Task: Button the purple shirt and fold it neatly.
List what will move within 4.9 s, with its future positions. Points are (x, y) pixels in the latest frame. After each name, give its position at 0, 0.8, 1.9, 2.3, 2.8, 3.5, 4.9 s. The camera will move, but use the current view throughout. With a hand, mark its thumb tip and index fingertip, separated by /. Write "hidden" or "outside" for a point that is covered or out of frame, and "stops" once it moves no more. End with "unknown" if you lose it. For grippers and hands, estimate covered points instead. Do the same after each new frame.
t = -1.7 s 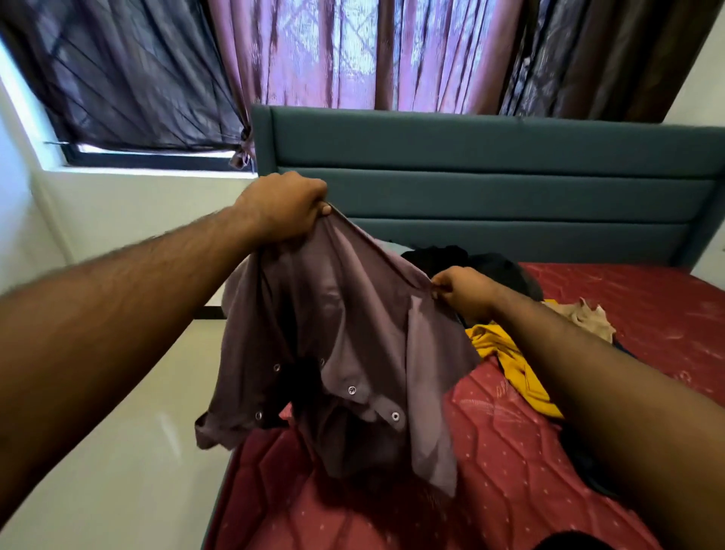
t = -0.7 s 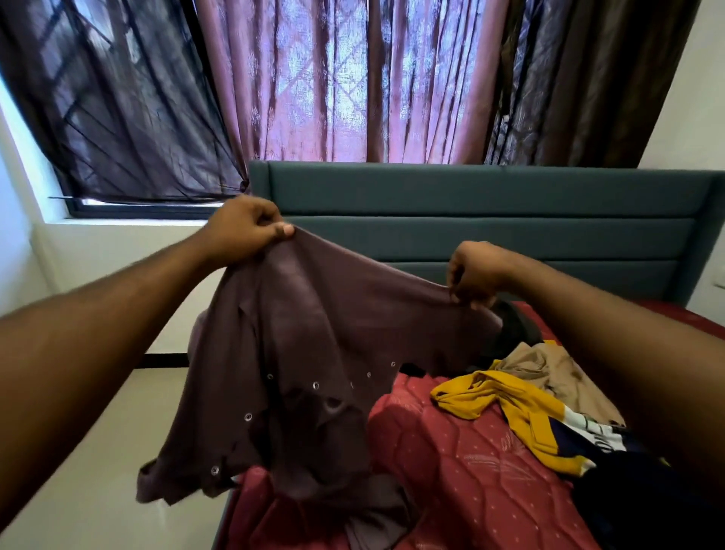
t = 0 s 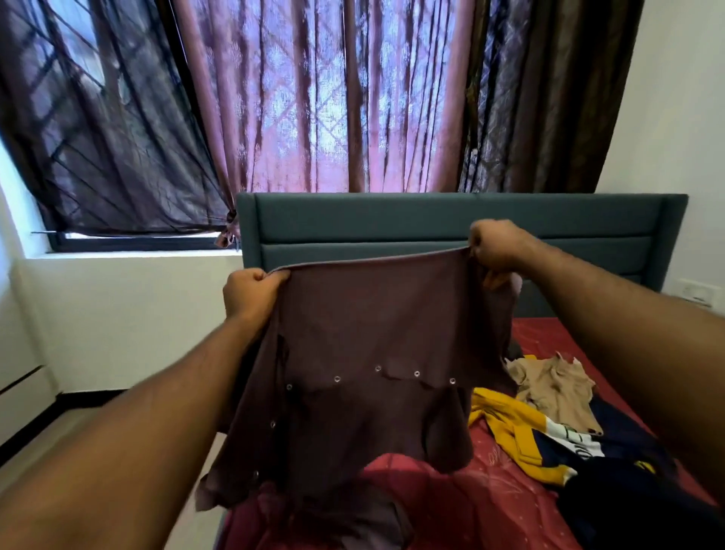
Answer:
purple button-up shirt: (357, 369) (338, 368) (385, 262) (363, 240) (375, 493) (390, 508) (388, 534)
left hand: (288, 275)/(268, 295) (223, 265)/(219, 256) (292, 187)/(328, 154) (272, 192)/(288, 185) outside outside outside
right hand: (486, 254)/(476, 261) (503, 290)/(501, 305) (498, 184)/(501, 185) (521, 224)/(521, 229) outside outside outside

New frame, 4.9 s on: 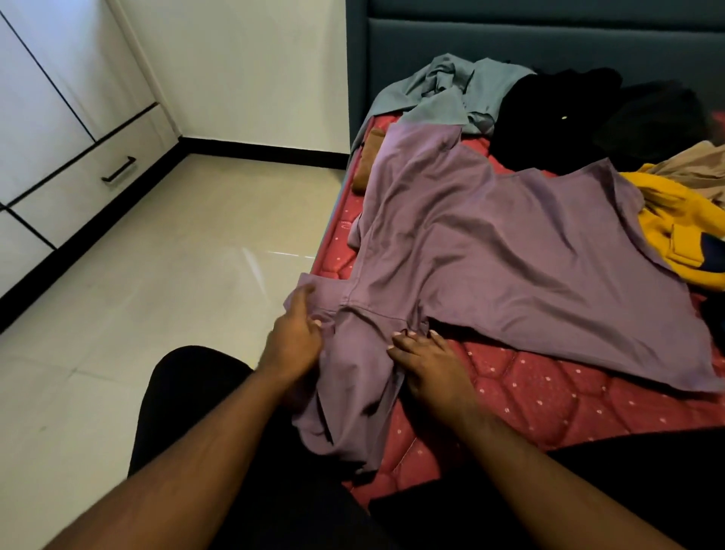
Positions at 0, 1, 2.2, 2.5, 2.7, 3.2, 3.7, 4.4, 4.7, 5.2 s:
purple button-up shirt: (498, 266) (500, 269) (483, 261) (484, 255) (485, 256) (491, 259) (501, 266) (460, 256) (465, 263) (484, 264)
left hand: (326, 325)/(316, 291) (356, 282)/(346, 290) (500, 385)/(518, 349) (501, 367)/(506, 323) (474, 368)/(483, 329) (349, 278)/(336, 260) (351, 261)/(338, 259) (323, 188)/(325, 178) (318, 236)/(288, 223) (375, 283)/(372, 260)
right hand: (410, 375)/(392, 359) (431, 337)/(425, 318) outside (708, 348)/outside (619, 383)/(628, 379) (567, 383)/(578, 378) (432, 339)/(432, 311) (377, 280)/(380, 259) (373, 281)/(379, 267) (534, 325)/(548, 293)

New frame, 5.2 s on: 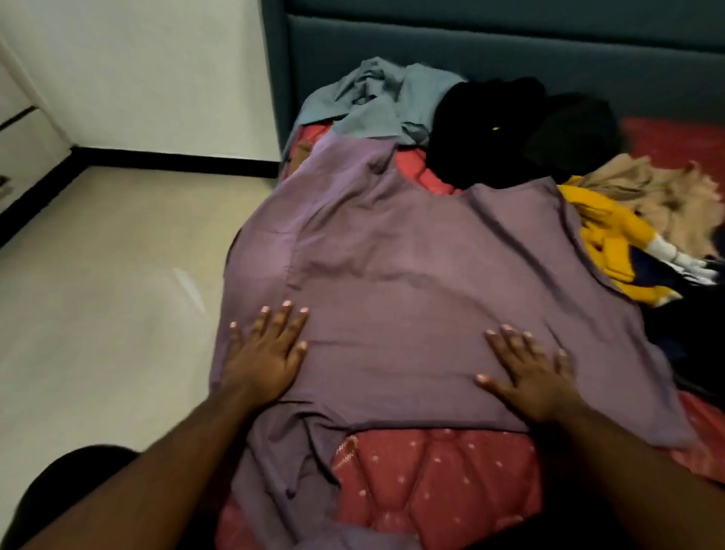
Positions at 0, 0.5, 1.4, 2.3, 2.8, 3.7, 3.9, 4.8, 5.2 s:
purple button-up shirt: (425, 306) (424, 292) (433, 294) (436, 303) (433, 325) (435, 294) (431, 293) (384, 301) (384, 299)
left hand: (304, 341)/(301, 308) (465, 318)/(450, 282) (404, 333)/(386, 290) (345, 438)/(334, 388) (323, 459)/(347, 395) (357, 278)/(356, 253) (325, 294)/(322, 263) (229, 338)/(225, 345) (227, 340)/(221, 344)
right hand: (482, 372)/(492, 328) (583, 309)/(606, 308) (672, 361)/(706, 349) (596, 445)/(590, 434) (622, 457)/(618, 451) (564, 314)/(559, 301) (519, 325)/(516, 308) (322, 346)/(331, 315) (312, 373)/(324, 324)

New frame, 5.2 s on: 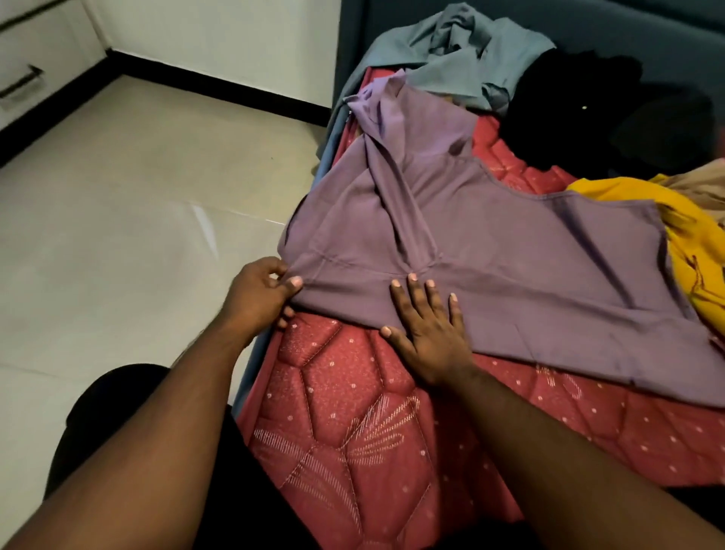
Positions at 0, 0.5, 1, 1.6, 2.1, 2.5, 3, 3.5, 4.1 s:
purple button-up shirt: (476, 266) (497, 264) (504, 261) (501, 256) (498, 259) (487, 262) (484, 260) (499, 261) (477, 252)
left hand: (300, 279)/(294, 282) (311, 291)/(299, 254) (544, 353)/(536, 335) (578, 371)/(564, 334) (600, 362)/(582, 329) (587, 354)/(561, 316) (577, 361)/(559, 297) (473, 349)/(459, 304) (342, 218)/(331, 212)
right hand: (385, 328)/(399, 281) (563, 351)/(581, 318) outside outside (659, 332)/(696, 322) (606, 319)/(636, 292) (650, 325)/(676, 309) (532, 338)/(521, 295) (414, 228)/(405, 219)

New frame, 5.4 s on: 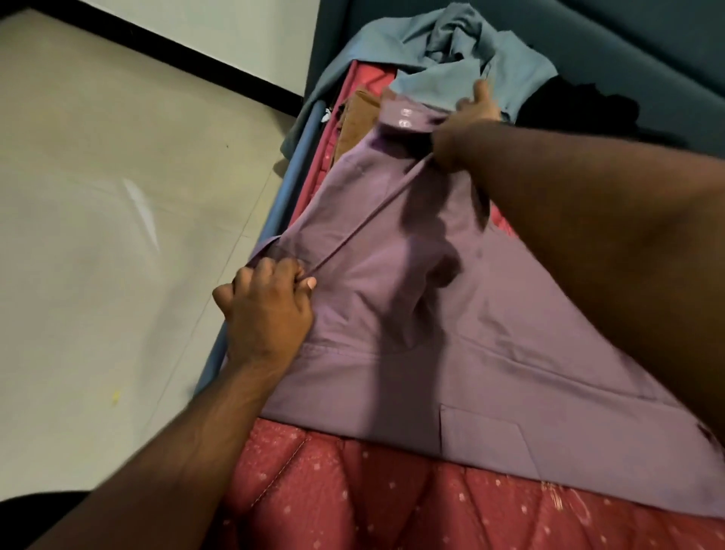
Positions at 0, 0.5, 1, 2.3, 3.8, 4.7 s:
purple button-up shirt: (459, 335) (511, 352) (553, 390) (519, 355) (517, 347) (495, 340)
left hand: (302, 283)/(292, 281) (317, 280)/(307, 285) (352, 304)/(341, 308) (410, 433)/(421, 416) (568, 502)/(560, 443) (473, 379)/(453, 318)

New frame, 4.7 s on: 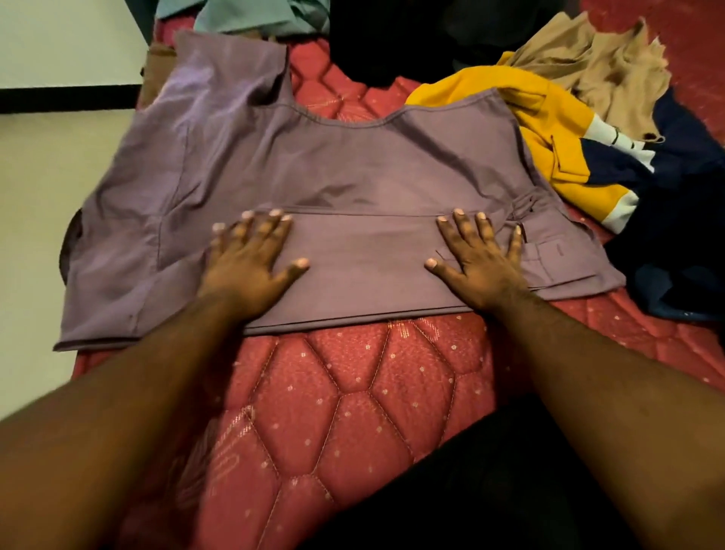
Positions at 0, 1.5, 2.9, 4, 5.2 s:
purple button-up shirt: (323, 221) (322, 227) (351, 302) (318, 326) (378, 341)
left hand: (304, 261)/(285, 218) (231, 336)/(233, 309) (315, 254)/(309, 213) (273, 224)/(267, 217) (382, 284)/(366, 270)
right hand: (429, 260)/(442, 216) (477, 300)/(468, 292) (412, 291)/(410, 255) (508, 225)/(510, 213) (578, 251)/(554, 240)

